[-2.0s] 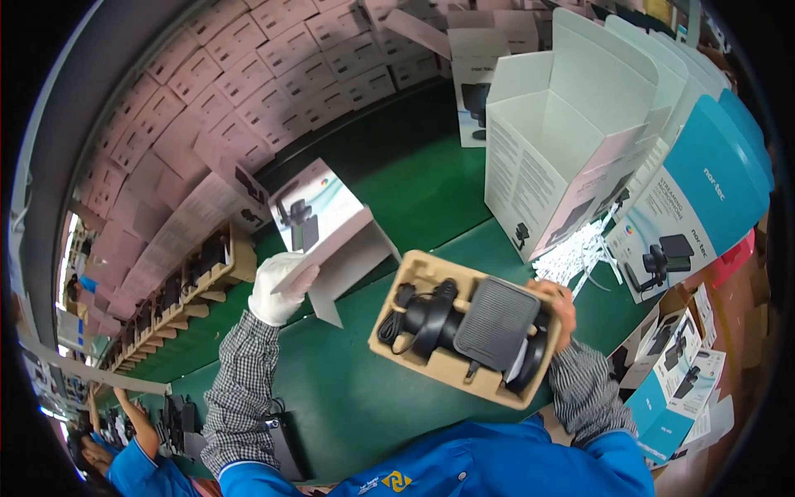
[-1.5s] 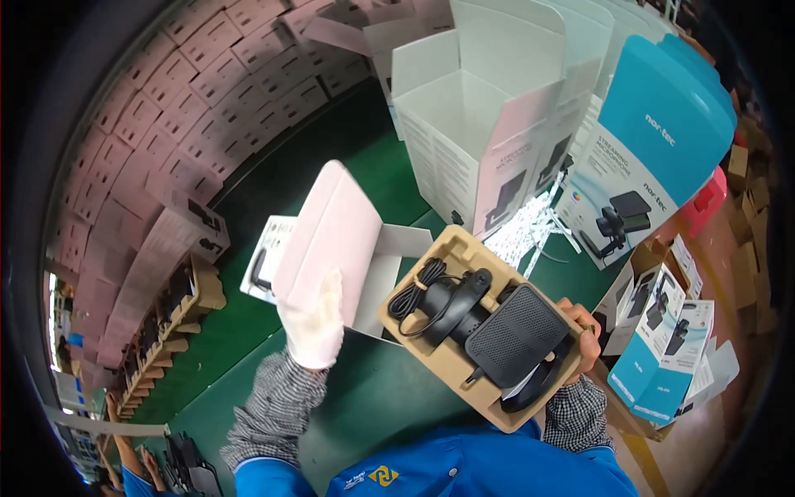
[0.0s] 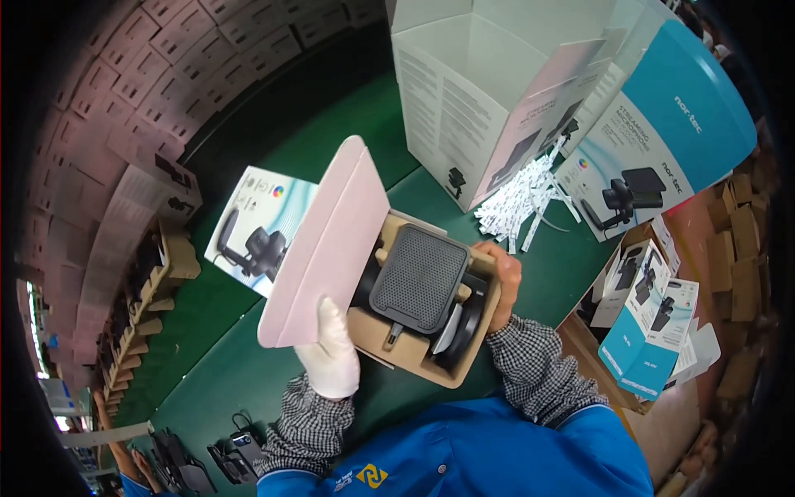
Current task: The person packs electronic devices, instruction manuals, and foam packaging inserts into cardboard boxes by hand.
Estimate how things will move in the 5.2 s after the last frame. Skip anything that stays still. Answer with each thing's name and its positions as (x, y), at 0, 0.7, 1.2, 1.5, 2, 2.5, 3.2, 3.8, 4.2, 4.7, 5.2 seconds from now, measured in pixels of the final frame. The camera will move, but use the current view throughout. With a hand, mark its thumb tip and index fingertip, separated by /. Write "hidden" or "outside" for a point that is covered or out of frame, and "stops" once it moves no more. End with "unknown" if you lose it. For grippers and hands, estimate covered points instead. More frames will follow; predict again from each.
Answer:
white and teal microphone box: (292, 248) (303, 251) (307, 244) (302, 239) (314, 250) (318, 246) (308, 240) (352, 50) (352, 19) stops
cardboard tray with microphone: (404, 296) (415, 311) (400, 279) hidden hidden hidden hidden hidden hidden hidden hidden
white and teal microphone box: (161, 180) (161, 180) (161, 180) (161, 180) (161, 180) (161, 180) (161, 180) (161, 180) (161, 180) (66, 193) (49, 239)
cardboard tray with microphone: (159, 261) (159, 261) (159, 261) (159, 261) (159, 261) (159, 261) (159, 261) (159, 261) (159, 261) (159, 261) (107, 248)
small blade with taped handle: hidden (509, 326) (523, 295) (532, 274) (541, 248) (504, 239) hidden hidden (646, 215) (80, 282) (79, 239)
white adhesive backing strip: hidden hidden hidden (424, 286) (463, 310) (459, 306) (566, 207) hidden hidden hidden hidden
left hand: (326, 303)/(312, 276) (357, 323)/(340, 282) (358, 319)/(347, 277) (356, 306)/(334, 259) (432, 333)/(437, 292) (429, 317)/(426, 285) (364, 299)/(360, 259) outside/(278, 1) (148, 14)/(143, 13) (42, 204)/(46, 210) (41, 261)/(44, 264)
right hand: (507, 264)/(478, 259) (489, 304)/(496, 286) (383, 326)/(377, 295) (393, 301)/(393, 293) (545, 255)/(543, 260) (496, 249)/(525, 259) (598, 164)/(608, 196) (610, 162)/(617, 166) (634, 171)/(626, 177) (79, 288)/(88, 295) (77, 251)/(83, 249)

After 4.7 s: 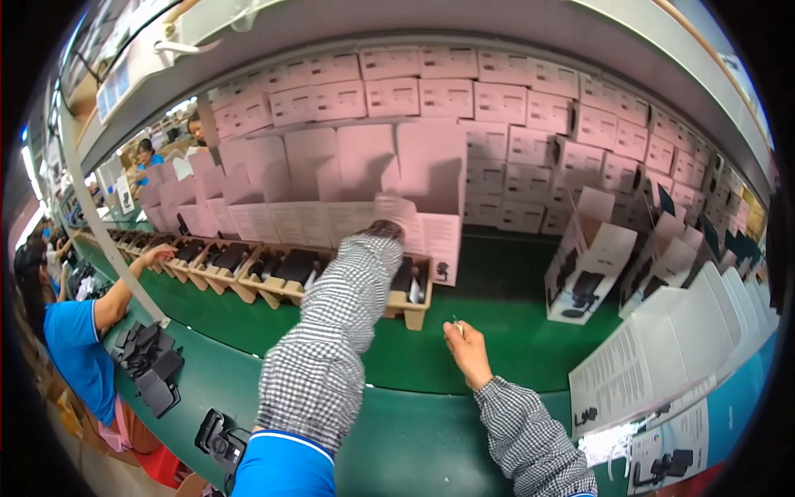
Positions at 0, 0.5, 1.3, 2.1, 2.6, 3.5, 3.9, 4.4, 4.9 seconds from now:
white and teal microphone box: (429, 226) (347, 196) (478, 371) (500, 387) (546, 445) (519, 434) (512, 421) (521, 421) (495, 433)
cardboard tray with microphone: (400, 283) (373, 276) (495, 465) (505, 489) outside outside outside outside outside
small blade with taped handle: (457, 326) (427, 276) (589, 496) hidden hidden hidden hidden hidden hidden
left hand: (397, 192)/(392, 198) (332, 197)/(327, 199) (465, 414)/(464, 397) (496, 430)/(498, 414) (568, 474)/(559, 460) (549, 477)/(545, 460) (537, 463)/(530, 449) (553, 459)/(550, 449) (536, 468)/(531, 459)
right hand: (450, 325)/(452, 337) (415, 276)/(421, 282) (579, 491)/(582, 496) (618, 482)/(607, 486) outside (623, 495)/outside (618, 483)/(603, 489) (618, 493)/outside (613, 481)/(598, 486)

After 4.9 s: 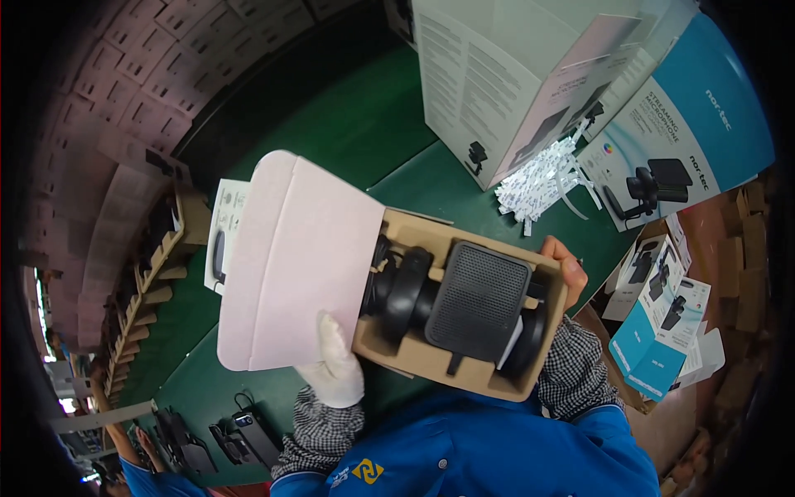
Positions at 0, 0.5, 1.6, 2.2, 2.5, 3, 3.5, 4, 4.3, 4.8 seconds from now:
white and teal microphone box: (286, 255) (285, 252) (272, 259) (320, 267) (323, 266) (325, 267) (332, 267) (297, 265) (292, 261) (326, 171)
cardboard tray with microphone: (453, 304) (377, 300) (348, 287) hidden hidden hidden hidden (409, 268) (403, 278) hidden
small blade with taped handle: hidden (447, 339) (382, 293) (591, 215) (539, 198) (532, 193) (590, 182) (579, 171) (615, 176) hidden
white adhesive backing strip: hidden hidden hidden (500, 297) (506, 298) (507, 290) (541, 283) (564, 208) hidden hidden
left hand: (320, 310)/(312, 290) (304, 308)/(273, 276) (295, 337)/(264, 299) (443, 347)/(429, 287) (456, 346)/(434, 283) (465, 338)/(432, 275) (479, 337)/(448, 272) (380, 340)/(340, 287) (339, 332)/(299, 287) unknown
right hand: (562, 265)/(538, 276) (402, 307)/(443, 290) (353, 291)/(356, 314) (591, 233)/(586, 236) (544, 207)/(557, 217) (534, 203)/(551, 214) (582, 199)/(604, 230) (572, 177)/(598, 185) (598, 180)/(610, 188) unknown

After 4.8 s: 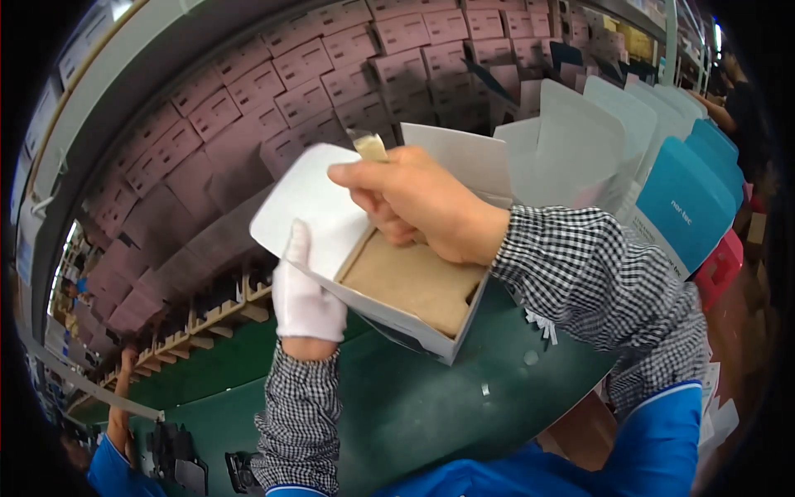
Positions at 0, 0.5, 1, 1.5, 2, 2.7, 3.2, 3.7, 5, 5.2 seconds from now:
white and teal microphone box: (397, 273) (393, 275) (418, 149) stops
cardboard tray with microphone: (410, 280) (398, 259) hidden hidden hidden hidden hidden hidden hidden hidden
white and teal microphone box: hidden (238, 191) (238, 191) (221, 169) (194, 191) (289, 316) (269, 304) (380, 345) (332, 335) (331, 328)
cardboard tray with microphone: hidden (262, 248) (262, 248) (262, 248) (258, 256) (377, 403) (416, 431) (517, 425) (438, 390) (435, 384)
small blade with taped handle: (369, 147) (373, 147) (473, 264) (299, 209) (297, 238) hidden hidden hidden (406, 425) (403, 417)
left hand: (301, 227)/(325, 215) (316, 240)/(325, 232) (336, 118)/(344, 120) (213, 170)/(207, 152) (201, 225)/(200, 230) (276, 397)/(243, 378) (247, 346)/(242, 320) (385, 378)/(376, 358) (340, 372)/(328, 351) (339, 364)/(328, 346)
right hand: (347, 186)/(378, 216) (353, 170)/(378, 202) (442, 263)/(451, 293) (290, 218)/(297, 223) (283, 268)/(290, 259) (469, 363)/(470, 368) (533, 413)/(526, 412) (607, 420)/(598, 420) (409, 418)/(403, 406) (407, 408)/(400, 396)

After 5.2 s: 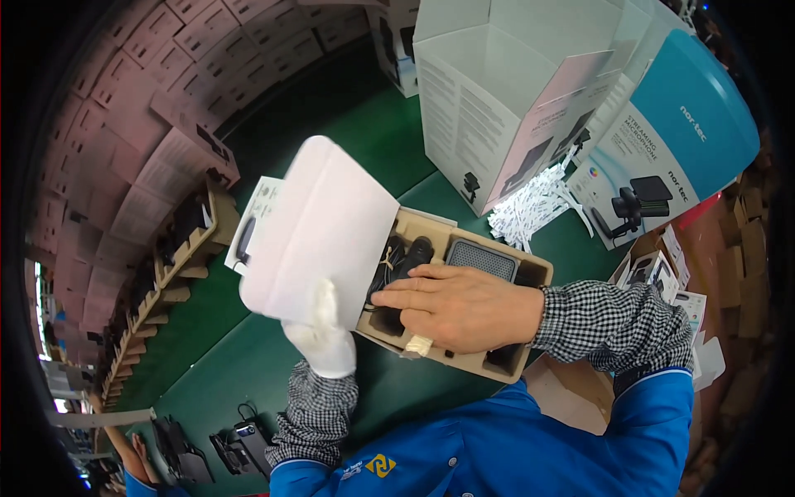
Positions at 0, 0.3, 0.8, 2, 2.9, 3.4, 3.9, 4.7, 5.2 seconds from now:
white and teal microphone box: (304, 242) (302, 248) (308, 245) (329, 251) (348, 264) (328, 254) (347, 75) (373, 35) (373, 35)
cardboard tray with microphone: (450, 296) (448, 300) (450, 301) hidden hidden hidden outside hidden hidden
white and teal microphone box: (193, 159) (193, 159) (193, 159) (193, 159) (193, 159) (193, 159) (193, 159) (77, 178) (82, 175)
cardboard tray with microphone: (196, 230) (196, 230) (196, 230) (196, 230) (196, 230) (196, 230) (196, 230) (196, 230) (143, 206)
small blade with taped handle: (417, 345) (397, 334) (403, 332) (488, 275) (535, 247) (574, 204) (600, 170) (119, 273) (152, 169)
white adhesive backing strip: hidden hidden hidden (444, 274) (495, 310) (618, 195) hidden hidden hidden
left hand: (322, 286)/(304, 265) (337, 299)/(301, 272) (335, 297)/(309, 270) (417, 319)/(403, 273) (454, 335)/(456, 284) (418, 309)/(419, 263) (285, 4)/(283, 9) (78, 177)/(70, 177) (75, 164)/(76, 162)
right hand: (421, 333)/(409, 318) (409, 325)/(404, 311) (419, 314)/(420, 301) (482, 278)/(473, 278) (530, 253)/(543, 266) (644, 161)/(646, 196) (596, 165)/(606, 178) (121, 289)/(128, 295) (142, 185)/(154, 184)

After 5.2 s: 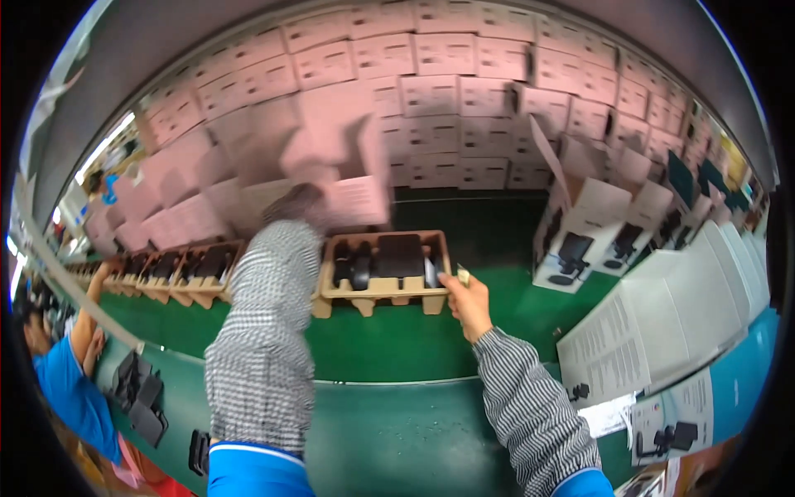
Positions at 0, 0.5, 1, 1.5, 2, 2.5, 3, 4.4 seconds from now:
white and teal microphone box: (342, 171) (420, 216) (481, 438) (484, 447) (515, 447) (523, 463) (516, 460) (531, 446)
cardboard tray with microphone: (385, 265) (460, 338) (512, 483) (499, 473) outside (518, 489) stops
small blade with taped handle: (463, 276) (593, 392) outside hidden hidden hidden hidden hidden
left hand: (346, 155)/(343, 150) (417, 271)/(413, 269) (477, 490)/(478, 477) (451, 491)/(467, 468) (520, 468)/(508, 442) outside/(526, 478) outside/(511, 477) (524, 479)/(520, 462)
right hand: (444, 277)/(451, 286) (570, 414)/(574, 404) outside (609, 489)/(602, 493) outside outside outside outside

